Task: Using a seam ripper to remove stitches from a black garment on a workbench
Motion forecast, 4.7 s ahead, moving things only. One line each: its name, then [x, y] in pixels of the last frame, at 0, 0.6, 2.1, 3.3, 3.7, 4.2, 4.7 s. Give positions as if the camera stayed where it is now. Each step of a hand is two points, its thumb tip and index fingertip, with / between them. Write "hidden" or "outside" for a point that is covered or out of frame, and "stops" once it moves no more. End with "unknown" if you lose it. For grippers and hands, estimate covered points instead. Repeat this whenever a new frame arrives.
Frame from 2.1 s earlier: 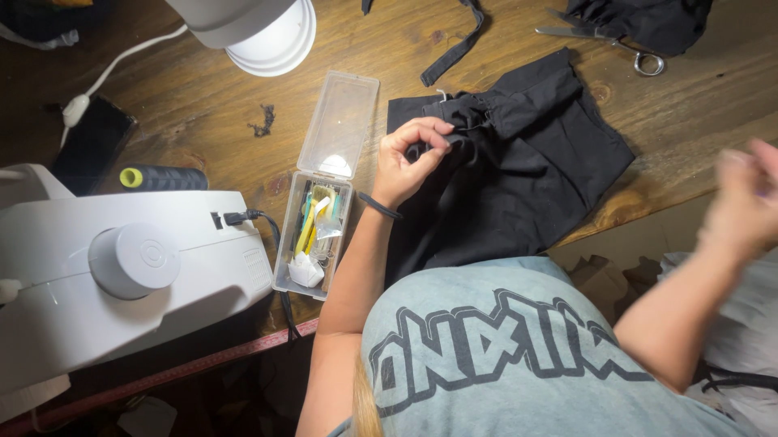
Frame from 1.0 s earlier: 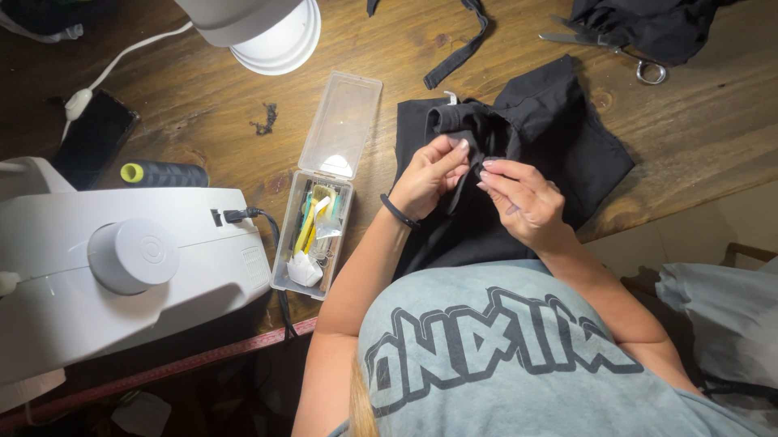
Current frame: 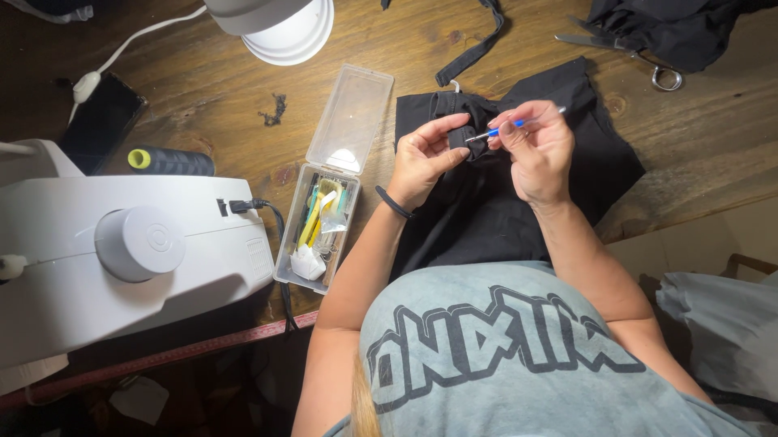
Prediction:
black garment: [501, 180] [505, 186] [513, 147] stops
blue seam ripper: [511, 126] [487, 114] [488, 167] [488, 169] [493, 174] [492, 162] [492, 173]
left hand: [473, 152]/[464, 116] [466, 154]/[465, 118] [465, 143]/[462, 122] [473, 152]/[467, 119] [473, 151]/[465, 121] [481, 152]/[460, 140] [484, 149]/[483, 143]
right hand: [504, 120]/[513, 118] [478, 103]/[478, 90] [489, 168]/[488, 160] [494, 169]/[483, 163] [497, 165]/[491, 160] [497, 164]/[494, 168] [495, 168]/[492, 171]

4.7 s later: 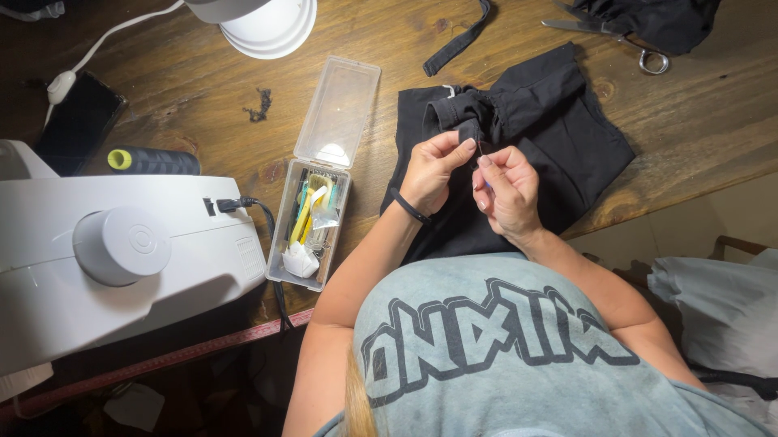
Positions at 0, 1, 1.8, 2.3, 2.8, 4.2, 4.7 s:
blue seam ripper: [484, 164] [487, 180] [487, 173] [492, 167] [492, 181] [495, 186] [494, 179]
left hand: [475, 140]/[474, 134] [472, 136]/[477, 140] [473, 137]/[477, 141] [484, 144]/[486, 144] [473, 141]/[478, 139] [474, 143]/[479, 144] [478, 145]/[484, 148]

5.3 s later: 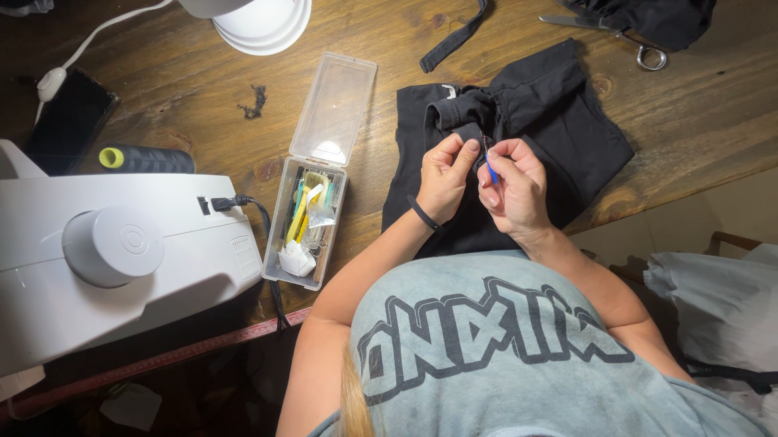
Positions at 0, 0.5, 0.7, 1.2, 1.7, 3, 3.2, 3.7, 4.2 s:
black garment: [511, 134] [492, 149] [502, 155] [512, 173] [505, 137] [505, 141] stops
blue seam ripper: [491, 169] [511, 145] [491, 135] [436, 106] [504, 159] [501, 164] stops
left hand: [477, 142]/[482, 148] [478, 146]/[482, 148] [479, 138]/[486, 138] [495, 154]/[493, 159] [476, 135]/[480, 154] [492, 155]/[486, 161] [488, 161]/[483, 169] [487, 155]/[481, 155] [487, 148]/[486, 149]
right hand: [493, 152]/[493, 148] [517, 127]/[515, 129] [525, 110]/[517, 114] [418, 123]/[418, 116] [507, 160]/[500, 153] [502, 164]/[503, 160] stops

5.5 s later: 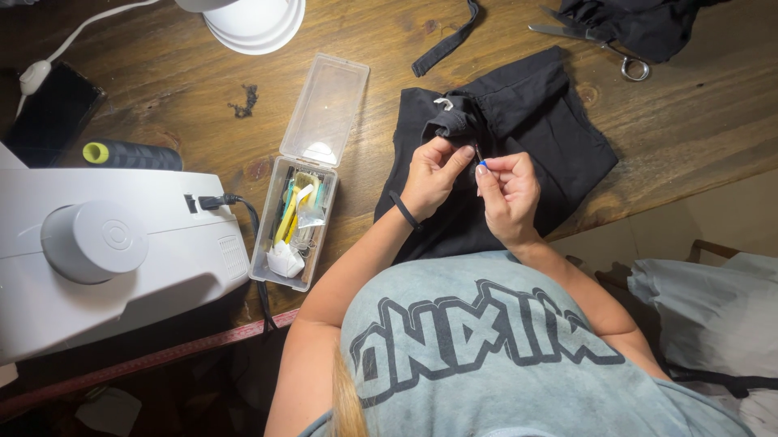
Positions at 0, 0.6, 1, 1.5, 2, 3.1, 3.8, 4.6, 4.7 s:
black garment: [498, 143] [496, 143] [502, 183] [488, 184] [495, 139] [496, 143] stops
blue seam ripper: [483, 164] [501, 161] [481, 106] [451, 79] [491, 159] [477, 164] stops
left hand: [472, 144]/[470, 154] [472, 149]/[470, 142] [473, 164]/[471, 150] [460, 149]/[463, 144] [464, 149]/[463, 137] [472, 150]/[468, 161] [468, 143]/[472, 147] [468, 146]/[468, 151] [467, 146]/[466, 151]
right hand: [484, 166]/[488, 163] [499, 161]/[502, 155] [459, 115]/[467, 109] [438, 81]/[445, 74] [491, 160]/[492, 155] [480, 166]/[481, 165] stops

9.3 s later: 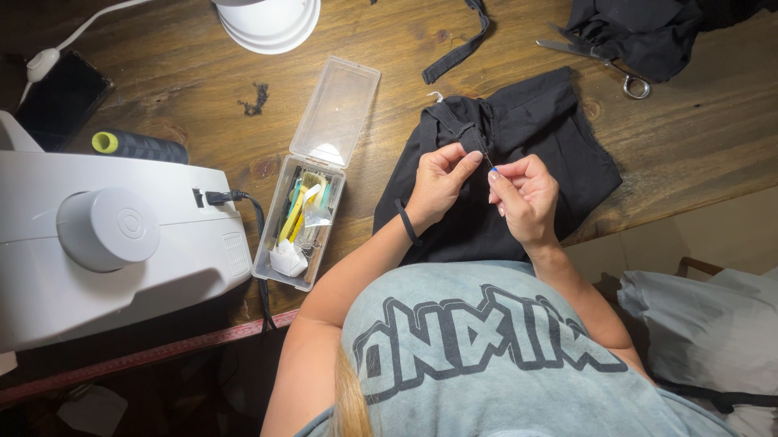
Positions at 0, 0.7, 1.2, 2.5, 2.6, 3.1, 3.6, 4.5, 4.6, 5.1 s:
black garment: [502, 153] [499, 148] [500, 146] [502, 146] [503, 144] [499, 149] [495, 195] [487, 182] [481, 183] [475, 184]
blue seam ripper: [494, 170] [484, 167] [489, 163] [490, 161] [488, 164] [479, 161] [521, 135] [501, 161] [491, 167] [490, 165]
left hand: [475, 157]/[478, 158] [475, 157]/[480, 152] [482, 159]/[483, 151] [486, 162]/[482, 145] [481, 155]/[481, 148] [474, 153]/[467, 166] [492, 170]/[485, 176] [474, 149]/[475, 146] [474, 150]/[474, 145] [479, 157]/[474, 153]
right hand: [494, 172]/[496, 171] [486, 170]/[489, 168] [490, 165]/[494, 166] [491, 164]/[495, 165] [488, 166]/[493, 167] [482, 162]/[487, 162] [519, 132]/[527, 132] [499, 164]/[500, 161] [496, 168]/[495, 169] [494, 169]/[491, 169]

